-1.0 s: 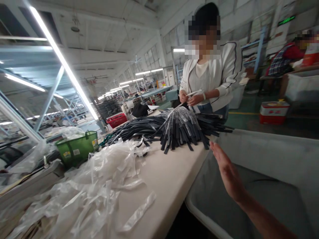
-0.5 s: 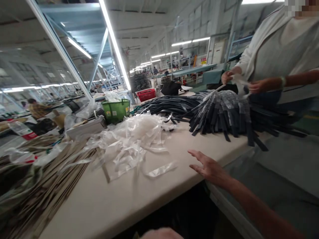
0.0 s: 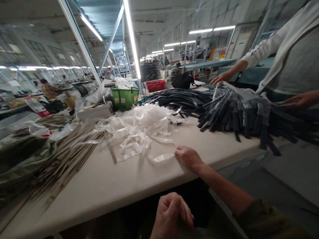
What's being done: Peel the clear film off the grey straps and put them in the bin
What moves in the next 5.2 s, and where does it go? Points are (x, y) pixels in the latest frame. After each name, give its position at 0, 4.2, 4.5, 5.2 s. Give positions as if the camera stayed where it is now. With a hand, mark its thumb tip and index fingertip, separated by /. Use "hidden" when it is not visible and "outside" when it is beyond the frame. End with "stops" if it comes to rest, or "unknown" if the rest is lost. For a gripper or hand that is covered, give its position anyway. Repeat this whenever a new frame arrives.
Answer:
clear plastic film sleeve: (163, 158) hidden hidden (206, 179)
large white plastic bin: (277, 193) (277, 193) outside outside
white tie strip: (239, 92) outside outside hidden
right hand: (177, 156)/(176, 159) outside outside unknown

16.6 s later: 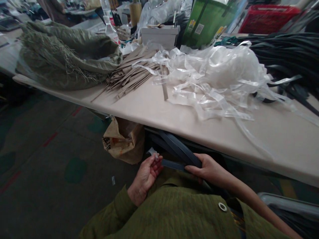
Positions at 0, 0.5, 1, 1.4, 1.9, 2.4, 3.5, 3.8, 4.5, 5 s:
bunch of dark grey straps: (184, 154) (181, 154) (170, 149) (179, 152) (181, 149) (190, 152) (214, 157) (180, 152) (244, 148) (264, 144)
clear plastic film sleeve: (154, 153) (154, 153) (153, 153) (152, 147) (158, 148) (169, 150) (175, 153) (187, 170) (153, 164) (198, 155)
left hand: (154, 155)/(156, 156) (156, 155)/(158, 157) (162, 156)/(162, 158) (170, 155)/(170, 157) (179, 156)/(177, 160) (176, 153)/(175, 155) (179, 156)/(178, 157) (187, 165)/(186, 166) (124, 136)/(127, 132) (196, 165)/(194, 168)
right hand: (184, 168)/(186, 167) (182, 168)/(181, 167) (173, 161)/(174, 161) (183, 163)/(182, 161) (188, 162)/(188, 162) (193, 163)/(192, 162) (212, 172)/(206, 163) (194, 170)/(190, 168) (236, 157)/(221, 163) (257, 152)/(224, 137)

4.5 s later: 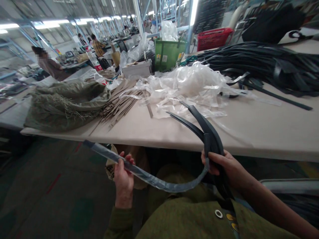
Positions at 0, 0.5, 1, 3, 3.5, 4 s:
bunch of dark grey straps: (212, 143) (220, 135) (228, 133) hidden hidden outside
clear plastic film sleeve: (152, 180) (185, 159) (200, 164) hidden hidden hidden
left hand: (120, 159)/(122, 154) (184, 169)/(186, 172) (190, 173)/(191, 169) unknown
right hand: (206, 152)/(202, 161) (213, 143)/(195, 137) (215, 143)/(203, 141) outside unknown

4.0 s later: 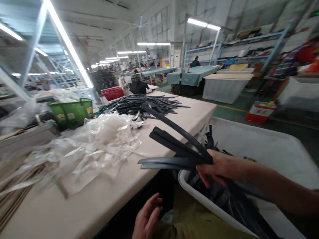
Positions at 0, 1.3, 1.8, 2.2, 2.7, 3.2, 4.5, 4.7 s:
bunch of dark grey straps: (204, 159) (180, 151) (183, 151) (156, 163) (144, 162) (143, 164) (148, 160) (148, 160)
clear plastic film sleeve: (146, 155) (146, 155) (149, 156) (150, 196) (151, 190) (149, 196) (148, 188) (150, 188)
left hand: (157, 207)/(158, 196) (126, 210)/(128, 203) (145, 158)/(147, 159) (138, 191)/(146, 183) (134, 197)/(136, 186) (145, 190)/(151, 189) (152, 194)/(154, 194) (156, 200)/(158, 202)
right hand: (195, 168)/(209, 184) (174, 155)/(176, 162) (178, 154)/(178, 161) (150, 168)/(148, 176) (136, 170)/(135, 175) (136, 174)/(135, 178) (145, 170)/(149, 172) (146, 170)/(149, 171)

